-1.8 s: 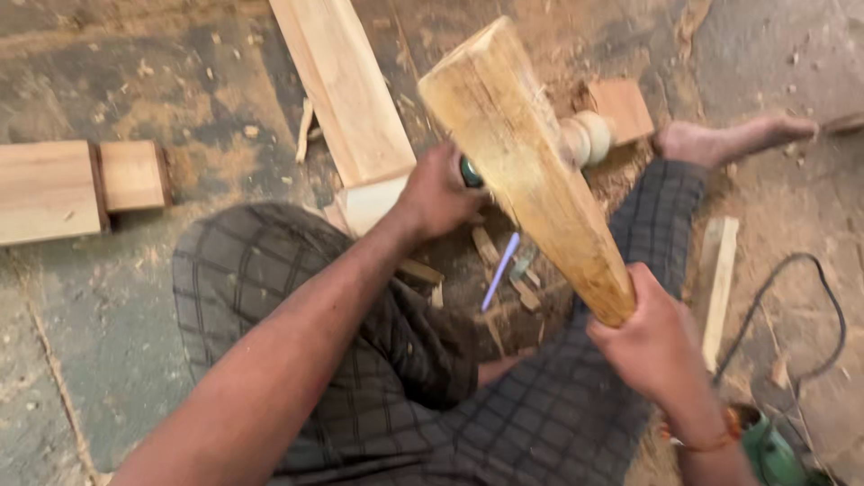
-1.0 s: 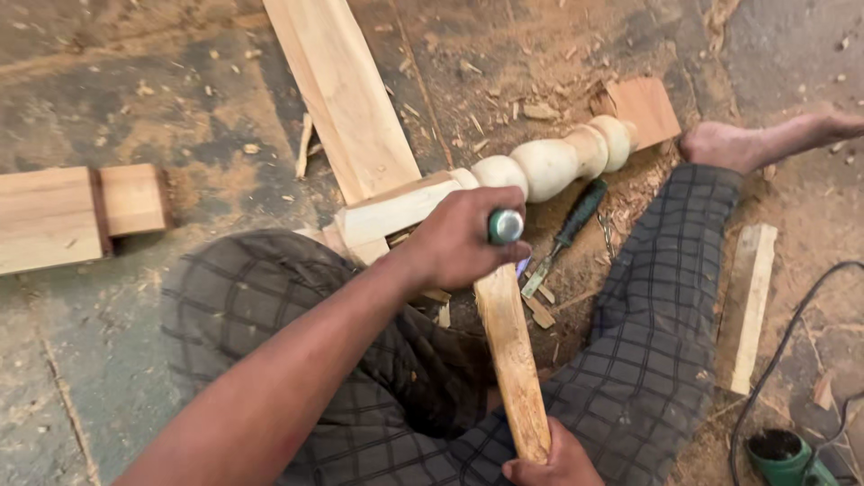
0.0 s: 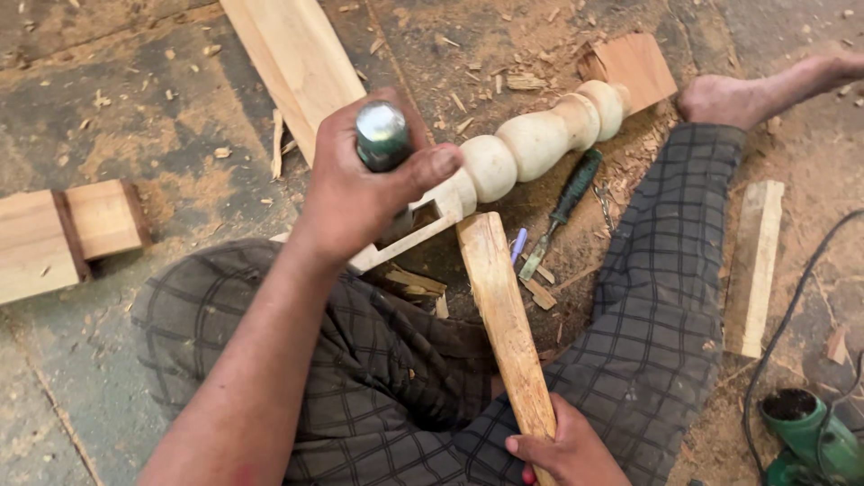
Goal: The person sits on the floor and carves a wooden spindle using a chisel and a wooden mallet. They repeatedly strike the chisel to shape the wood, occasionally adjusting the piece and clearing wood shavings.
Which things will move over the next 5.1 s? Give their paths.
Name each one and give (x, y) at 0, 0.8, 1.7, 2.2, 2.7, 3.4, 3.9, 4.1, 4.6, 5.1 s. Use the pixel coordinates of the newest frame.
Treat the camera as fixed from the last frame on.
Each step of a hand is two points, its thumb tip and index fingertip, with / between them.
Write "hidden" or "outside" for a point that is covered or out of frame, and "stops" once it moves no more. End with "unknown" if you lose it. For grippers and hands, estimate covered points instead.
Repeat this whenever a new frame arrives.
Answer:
green-handled chisel with wide dark blade: (383, 146) (422, 147) (426, 147) (437, 232) (426, 210) (414, 142) (347, 155) (457, 171) (449, 284) (406, 222)
left hand: (457, 153)/(419, 160) (478, 153)/(448, 149) (493, 163)/(442, 126) (493, 240)/(461, 224) (471, 209)/(446, 200) (456, 153)/(433, 153) (341, 92)/(342, 105) (503, 180)/(475, 168) (470, 280)/(462, 271) (443, 226)/(433, 215)
right hand: (506, 437)/(517, 404) (502, 435)/(511, 404) (517, 436)/(523, 400) (503, 430)/(507, 399) (503, 418)/(507, 394) (511, 413)/(515, 392) (516, 379)/(545, 330) (517, 325)/(555, 266) (536, 337)/(546, 316) (532, 339)/(531, 318)

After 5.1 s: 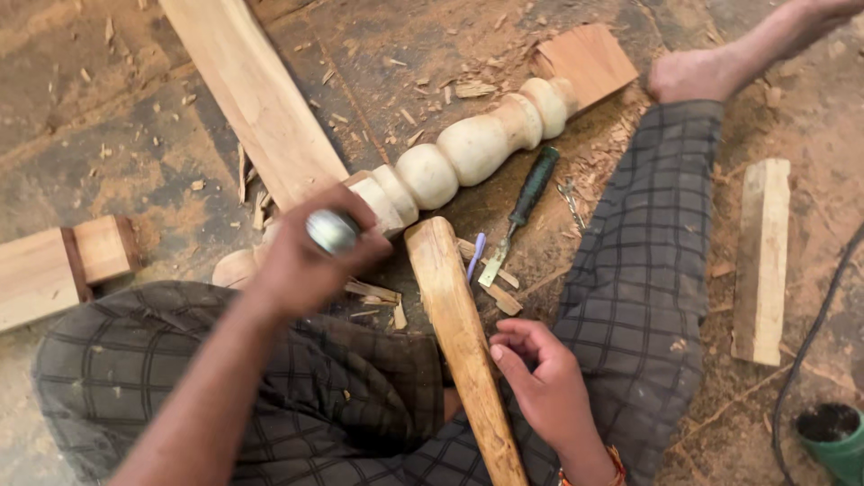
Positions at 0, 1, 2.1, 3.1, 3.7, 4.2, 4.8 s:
green-handled chisel with wide dark blade: (332, 234) (351, 164) (283, 175) (304, 213) (307, 202) (246, 149) (586, 219)
left hand: (372, 236)/(359, 225) (392, 165)/(374, 174) (291, 139)/(284, 146) (347, 236)/(321, 232) (356, 211)/(335, 213) (287, 147)/(267, 149) (194, 51)/(211, 64)
right hand: (495, 348)/(497, 326) (517, 323)/(519, 311) (507, 320)/(507, 308) (526, 329)/(528, 317) (514, 320)/(516, 308) (506, 291)/(519, 270) (567, 256)/(576, 253)

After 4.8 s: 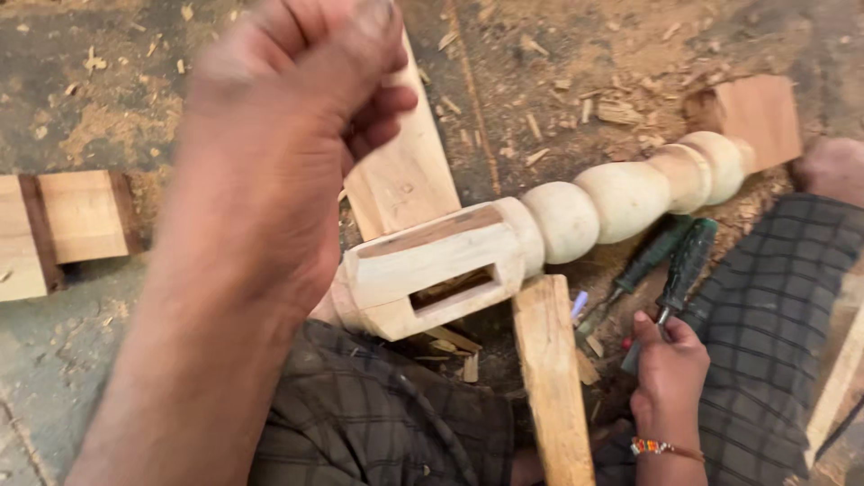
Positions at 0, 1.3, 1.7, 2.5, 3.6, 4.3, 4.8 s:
wooden mallet: (555, 382) (555, 382) (555, 382) (566, 400) outside (846, 401) (757, 383)
green-handled chisel with shiny blade: (637, 270) (563, 158) (551, 275) (629, 224) (546, 238) (418, 269) (585, 234)
left hand: (404, 24)/(404, 42) (636, 251)/(585, 225) (624, 346)/(579, 330) (652, 323)/(645, 280) (647, 372)/(607, 336) (514, 345)/(498, 316) (641, 322)/(635, 276)
right hand: (638, 315)/(645, 312) (643, 362)/(653, 344) (596, 415)/(599, 396) (562, 475)/(581, 430) (712, 472)/(740, 453) outside/(700, 473) (670, 465)/(679, 442)

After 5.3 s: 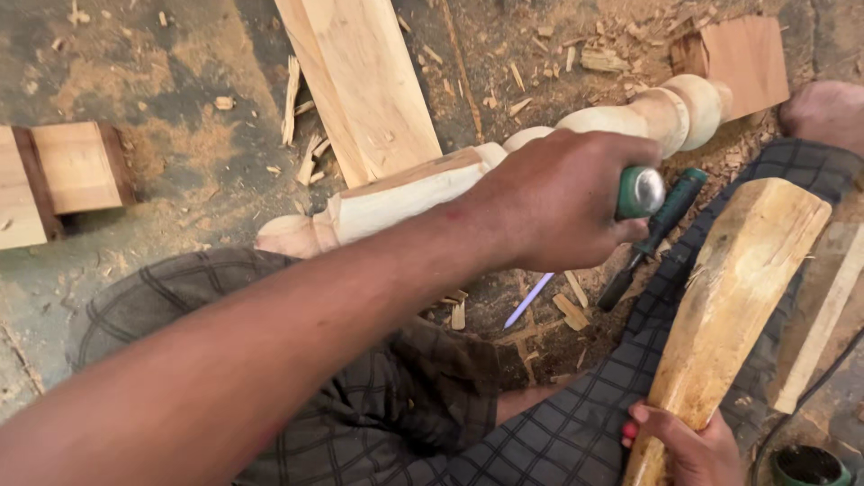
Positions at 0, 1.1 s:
green-handled chisel with shiny blade: (626, 194) (496, 226)
left hand: (646, 238)/(649, 192) (533, 284)/(504, 252)

